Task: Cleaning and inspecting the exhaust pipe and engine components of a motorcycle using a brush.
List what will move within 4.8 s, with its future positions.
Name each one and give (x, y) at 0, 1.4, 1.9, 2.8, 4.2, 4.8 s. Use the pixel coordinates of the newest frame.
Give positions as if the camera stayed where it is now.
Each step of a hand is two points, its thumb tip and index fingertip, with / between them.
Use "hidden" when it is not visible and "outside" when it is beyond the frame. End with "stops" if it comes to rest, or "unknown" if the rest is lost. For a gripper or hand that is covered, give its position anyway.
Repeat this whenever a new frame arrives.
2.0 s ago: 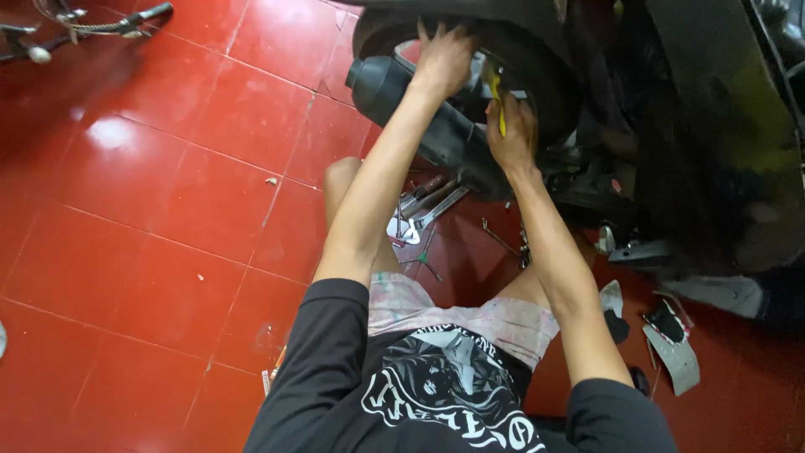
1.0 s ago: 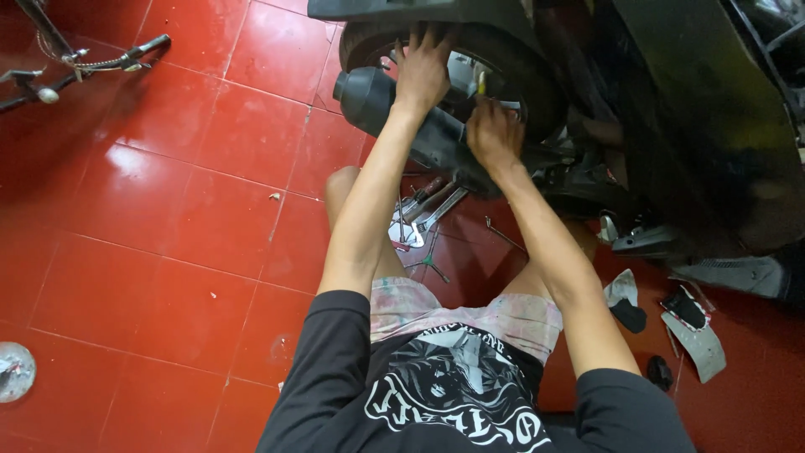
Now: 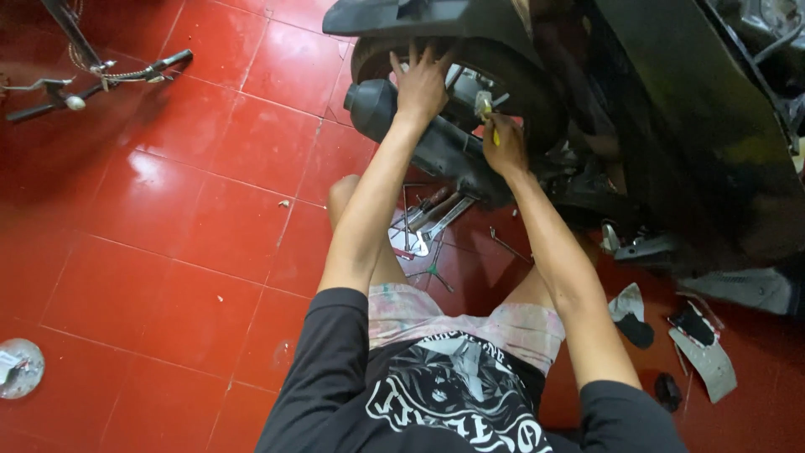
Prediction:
yellow-handled paintbrush: (489, 117) (460, 118) (463, 128) (481, 127) (471, 118) (475, 130)
left hand: (438, 81)/(455, 42) (465, 80)/(472, 62) (449, 83)/(465, 51) (442, 80)/(454, 56) (442, 84)/(469, 51) (450, 84)/(468, 50)
right hand: (487, 124)/(485, 116) (450, 118)/(458, 117) (455, 130)/(459, 125) (472, 125)/(473, 110) (467, 128)/(468, 110) (470, 136)/(473, 120)

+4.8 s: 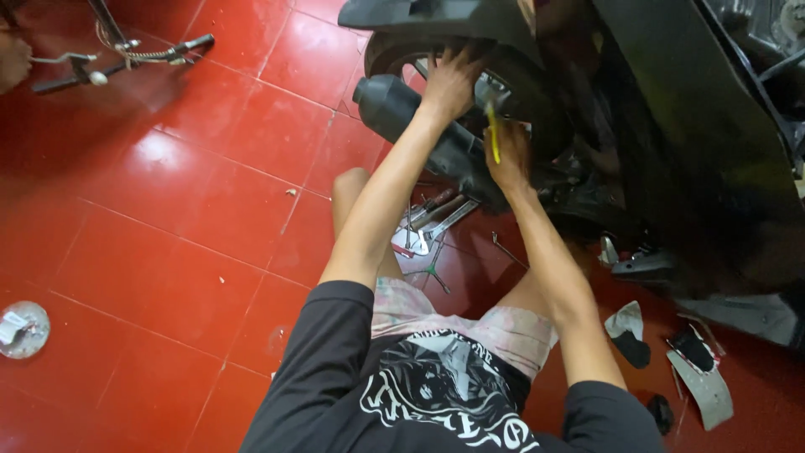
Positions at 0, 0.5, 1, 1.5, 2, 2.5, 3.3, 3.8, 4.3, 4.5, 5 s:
yellow-handled paintbrush: (493, 128) (492, 129) (528, 157) (520, 156) (519, 159) (518, 160) (512, 160) (512, 162) (514, 159) (510, 161) (532, 161)
left hand: (472, 78)/(494, 45) (480, 92)/(504, 52) (491, 78)/(496, 69) (488, 74)/(488, 93) (489, 82)/(495, 79) (486, 82)/(492, 73) (479, 82)/(489, 95) (490, 112)/(491, 91) (492, 112)/(498, 90) (476, 87)/(481, 93) (487, 118)/(489, 131)
right hand: (487, 133)/(492, 117) (491, 138)/(491, 119) (519, 164)/(519, 154) (510, 164)/(511, 157) (512, 166)/(512, 158) (512, 164)/(512, 157) (508, 171)/(506, 157) (511, 171)/(506, 157) (510, 169)/(507, 156) (499, 171)/(502, 163) (540, 163)/(522, 150)

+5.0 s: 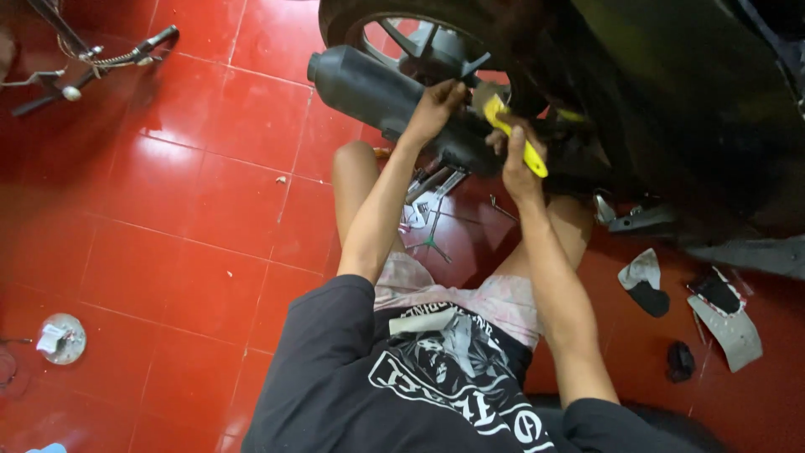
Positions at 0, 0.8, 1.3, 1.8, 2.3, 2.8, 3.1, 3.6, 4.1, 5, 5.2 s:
yellow-handled paintbrush: (509, 128) (516, 141) (546, 155) (509, 170) (532, 170) (554, 178) (564, 176) (552, 178) (547, 175) (553, 181) (567, 179)
small metal bolt: (463, 91) (460, 114) (457, 134) (459, 142) (460, 151) (484, 164) (485, 160) (488, 165) (484, 165) (474, 167) (473, 167)
left hand: (462, 88)/(467, 102) (459, 111)/(464, 123) (449, 129)/(464, 132) (459, 132)/(468, 135) (467, 151)/(473, 147) (482, 165)/(484, 158) (485, 166)/(486, 156) (485, 170)/(481, 152) (483, 170)/(482, 154) (469, 161)/(475, 175) (468, 161)/(474, 174)
right hand: (517, 129)/(498, 118) (528, 137)/(514, 141) (565, 159)/(556, 137) (510, 169)/(499, 155) (531, 182)/(511, 170) (579, 172)/(551, 173) (590, 170)/(561, 170) (561, 167)/(539, 169) (559, 168)/(539, 166) (569, 172)/(548, 169) (580, 169)/(568, 158)

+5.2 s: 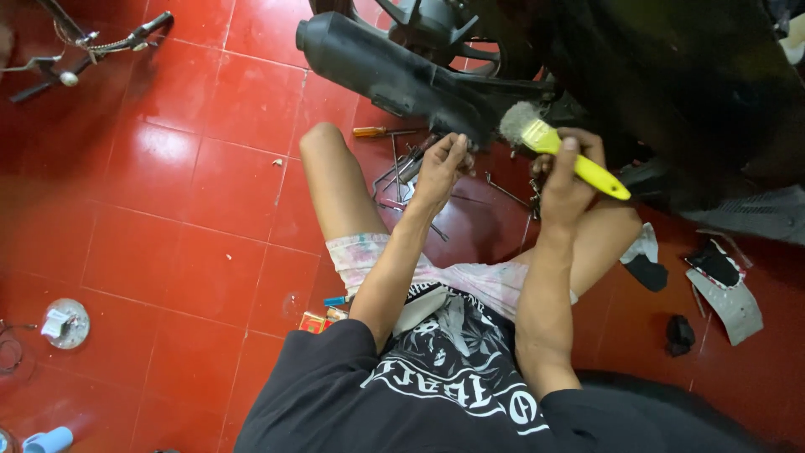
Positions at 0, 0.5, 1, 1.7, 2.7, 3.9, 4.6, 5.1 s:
yellow-handled paintbrush: (562, 151) (528, 163) (527, 167) (564, 164) (540, 174) (534, 195) (548, 181) (525, 193)
small metal bolt: (468, 143) (470, 137) (475, 139) (482, 147) (476, 147) (482, 156) stops
left hand: (463, 138)/(469, 151) (465, 133)/(469, 151) (469, 137)/(474, 142) (472, 146)/(480, 138) (477, 145)/(481, 138) (477, 156)/(481, 149) stops
right hand: (575, 140)/(563, 131) (524, 159)/(514, 156) (524, 165)/(522, 160) (579, 163)/(566, 139) (532, 167)/(523, 188) (520, 182)/(524, 211) (540, 168)/(529, 197) (510, 182)/(512, 210)

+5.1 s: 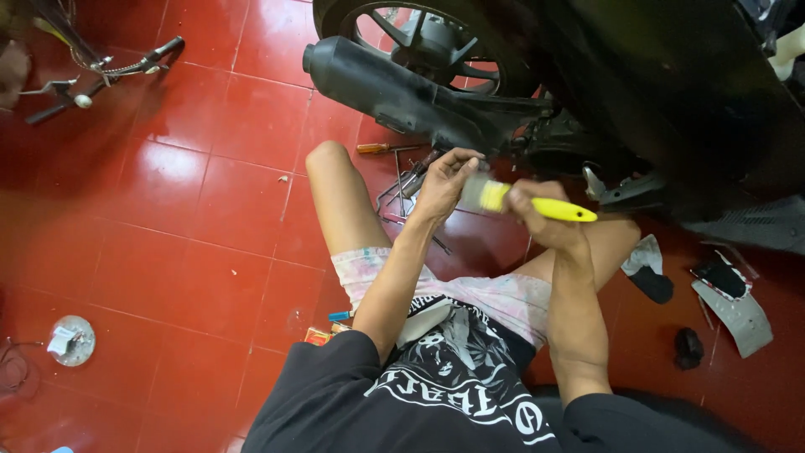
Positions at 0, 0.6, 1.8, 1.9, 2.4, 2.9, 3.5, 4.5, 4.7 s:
yellow-handled paintbrush: (525, 201) (541, 185) (533, 188) (546, 178) (555, 173) (543, 185) (553, 175) (533, 199) (526, 203)
right hand: (509, 190)/(512, 218) (537, 180)/(525, 203) (523, 175)/(520, 207) (541, 163)/(527, 191) (546, 160)/(532, 183) (538, 173)/(523, 195) (551, 161)/(532, 182) (526, 191)/(515, 210) (510, 196)/(511, 217)

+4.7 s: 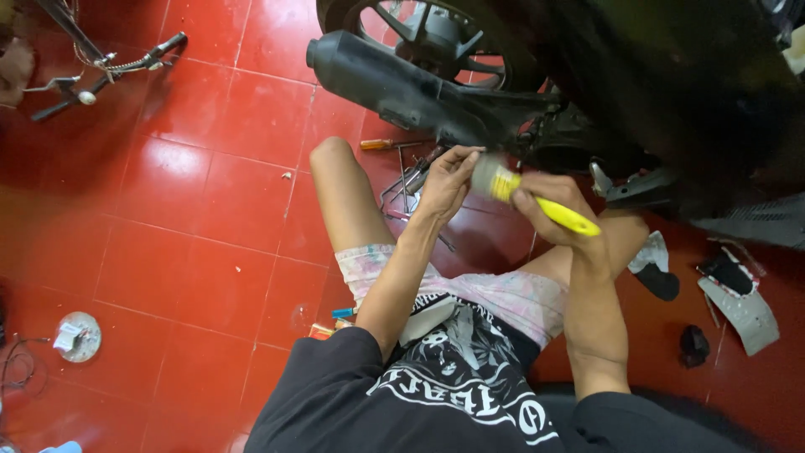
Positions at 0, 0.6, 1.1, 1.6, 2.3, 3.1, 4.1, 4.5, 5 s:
yellow-handled paintbrush: (532, 196) (530, 197) (531, 192) (545, 185) (531, 192) (555, 176) (530, 190) (526, 193) (521, 195)
small metal bolt: (479, 152) (475, 154) (475, 162) (477, 164) (469, 164) (477, 169) (467, 165) (472, 157) (471, 153)
left hand: (477, 156)/(481, 150) (475, 158)/(476, 151) (477, 163)/(479, 157) (476, 165)/(476, 160) (468, 166)/(471, 158) (473, 167)/(478, 166) (471, 162)/(478, 164) (470, 156)/(479, 156) (468, 156)/(473, 157)
right hand: (516, 189)/(517, 210) (513, 189)/(515, 207) (518, 187)/(519, 208) (534, 180)/(531, 202) (518, 183)/(517, 201) (551, 165)/(537, 190) (517, 182)/(522, 204) (511, 184)/(515, 207) (504, 199)/(497, 194)

